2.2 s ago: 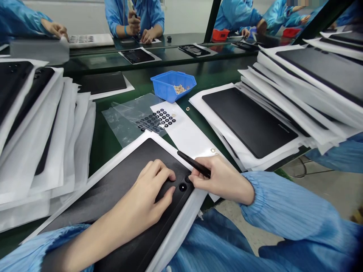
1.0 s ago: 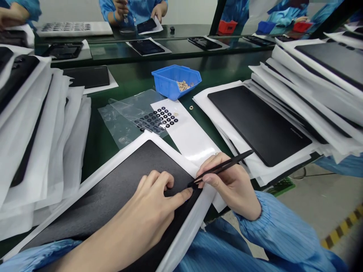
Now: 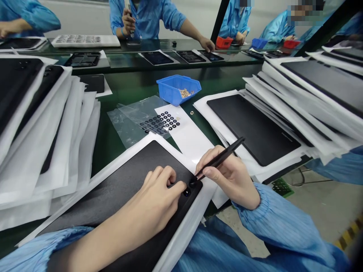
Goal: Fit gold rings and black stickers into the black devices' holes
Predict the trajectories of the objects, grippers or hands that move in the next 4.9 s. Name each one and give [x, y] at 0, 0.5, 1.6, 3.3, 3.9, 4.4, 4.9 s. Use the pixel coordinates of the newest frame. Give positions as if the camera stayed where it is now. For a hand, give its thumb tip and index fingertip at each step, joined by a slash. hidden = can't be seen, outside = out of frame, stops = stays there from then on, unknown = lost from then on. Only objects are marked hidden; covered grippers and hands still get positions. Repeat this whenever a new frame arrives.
black tweezers: [220, 157] [228, 164] [131, 118] hidden [191, 132] [245, 144] [239, 144]
black tablet shell on foam sheet: [122, 201] [119, 210] [110, 229] [136, 178] outside [18, 47] [18, 47]
black tablet shell on foam sheet: hidden hidden hidden hidden [136, 215] [139, 222] [148, 196]
left hand: [173, 191]/[182, 195] [173, 191]/[185, 192] [175, 195]/[178, 198] [39, 143]/[33, 171] outside [185, 183]/[186, 167] [209, 173]/[210, 165]
right hand: [203, 168]/[203, 169] [201, 174]/[205, 175] [126, 129]/[127, 126] unknown

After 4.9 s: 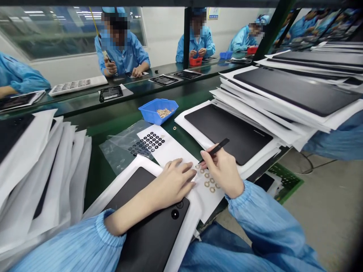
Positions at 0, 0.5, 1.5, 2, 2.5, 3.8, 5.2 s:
black tweezers: [214, 151] [216, 153] [201, 178] [202, 178] [203, 179] [210, 191] [198, 180]
black tablet shell on foam sheet: [145, 221] [147, 223] [122, 233] [123, 233] [123, 232] [124, 234] [126, 239]
gold ring: [198, 166] [198, 166] [180, 204] stops
left hand: [195, 184]/[197, 175] [194, 182]/[198, 175] [163, 222]/[181, 213] [163, 222]/[181, 213] [164, 221]/[180, 213] [166, 211]/[175, 202] [166, 215]/[174, 209]
right hand: [201, 151]/[206, 155] [203, 152]/[206, 157] [191, 180]/[193, 189] [190, 181]/[192, 189] [191, 183]/[192, 190] [196, 196]/[195, 198] [186, 184]/[190, 192]

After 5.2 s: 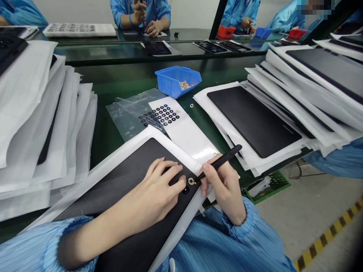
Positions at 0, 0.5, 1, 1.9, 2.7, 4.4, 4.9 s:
black tweezers: [219, 162] [221, 165] [215, 36] [182, 63] [154, 110] [143, 112] [145, 109]
black tablet shell on foam sheet: [129, 201] [129, 201] [132, 199] [142, 195] [146, 194] [158, 193] [149, 195]
gold ring: [191, 181] [190, 185] [194, 86] hidden hidden hidden hidden
clear sheet of black stickers: [152, 113] [152, 113] [152, 113] [152, 113] [152, 113] [135, 108] [135, 107]
left hand: [176, 188]/[184, 185] [175, 188]/[185, 183] [175, 188]/[186, 185] [177, 190]/[181, 190] [173, 178]/[179, 175] [158, 153]/[146, 163] [128, 127]/[115, 123]
right hand: [204, 163]/[205, 172] [205, 166]/[204, 175] [194, 57]/[198, 59] [176, 72]/[178, 67] [147, 118]/[158, 119] [146, 115]/[148, 111] [145, 113]/[149, 110]

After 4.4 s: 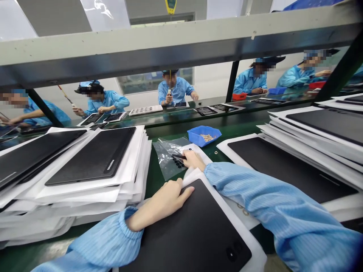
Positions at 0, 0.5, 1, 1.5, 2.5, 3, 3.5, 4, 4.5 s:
black tweezers: [179, 156] [181, 154] [185, 152] [186, 162] [189, 153] [216, 178] [253, 227] [249, 235] [282, 236]
black tablet shell on foam sheet: [190, 233] [181, 234] [181, 234] [181, 234] [181, 234] [174, 252] [170, 246] [170, 245] [165, 237]
round black sticker: hidden hidden hidden hidden [184, 162] [200, 186] [237, 240] [236, 240] [239, 232]
clear sheet of black stickers: [173, 153] [173, 153] [174, 153] [177, 153] [176, 153] [182, 155] stops
left hand: [192, 186]/[182, 195] [170, 166]/[162, 163] unknown
right hand: [181, 159]/[183, 155] [181, 157]/[183, 155] [181, 155]/[184, 158] [182, 163]/[181, 165] [182, 159]/[184, 160] [211, 192]/[212, 195] [239, 238]/[245, 247] [238, 239]/[258, 250] [260, 228]/[254, 234]

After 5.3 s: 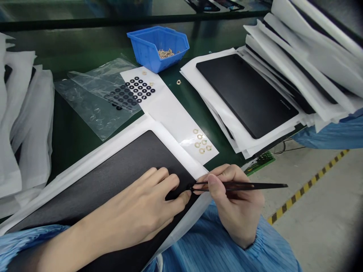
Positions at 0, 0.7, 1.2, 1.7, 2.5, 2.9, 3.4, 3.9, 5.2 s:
black tweezers: [239, 186] [237, 182] [240, 181] [237, 180] [238, 183] [235, 181] [239, 184] [233, 179] [166, 112]
black tablet shell on foam sheet: [113, 198] [112, 198] [115, 199] [115, 198] [114, 199] [115, 199] [115, 199] [117, 200] [133, 194]
left hand: [170, 201]/[189, 193] [169, 202]/[187, 194] [172, 202]/[189, 195] [172, 202]/[191, 194] [170, 204]/[189, 197] [171, 202]/[187, 197] [173, 203]/[187, 197] [171, 193]/[181, 193] [130, 135]/[129, 135]
right hand: [208, 175]/[209, 187] [208, 174]/[215, 187] [208, 176]/[211, 184] [206, 175]/[212, 186] [207, 174]/[211, 186] [206, 173]/[213, 188] [203, 178]/[211, 187] [215, 181]/[217, 188] [160, 117]/[170, 126]

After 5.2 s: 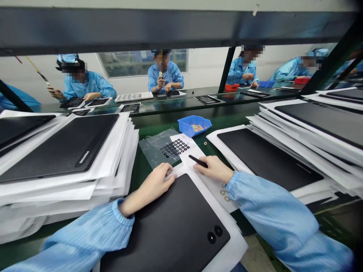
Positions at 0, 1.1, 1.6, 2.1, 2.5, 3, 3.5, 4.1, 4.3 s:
black tweezers: [199, 162] [220, 150] [203, 166] [248, 184] [249, 182] [244, 203] [242, 206] stops
black tablet shell on foam sheet: [167, 227] [174, 199] [68, 144] [102, 140] [102, 140] hidden hidden hidden hidden
black tablet shell on foam sheet: hidden hidden [167, 226] [167, 226] [172, 224] [157, 228] [151, 226] stops
gold ring: hidden hidden hidden hidden [223, 190] [218, 223] [214, 225] stops
left hand: [175, 173]/[173, 174] [149, 169]/[136, 176] [55, 134]/[45, 137] unknown
right hand: [195, 165]/[201, 172] [204, 155]/[207, 160] [190, 165]/[201, 176] [237, 172]/[235, 185] [234, 178]/[238, 184] [235, 198]/[233, 206] [230, 204]/[230, 212] [228, 206]/[229, 213] [229, 208]/[229, 213]

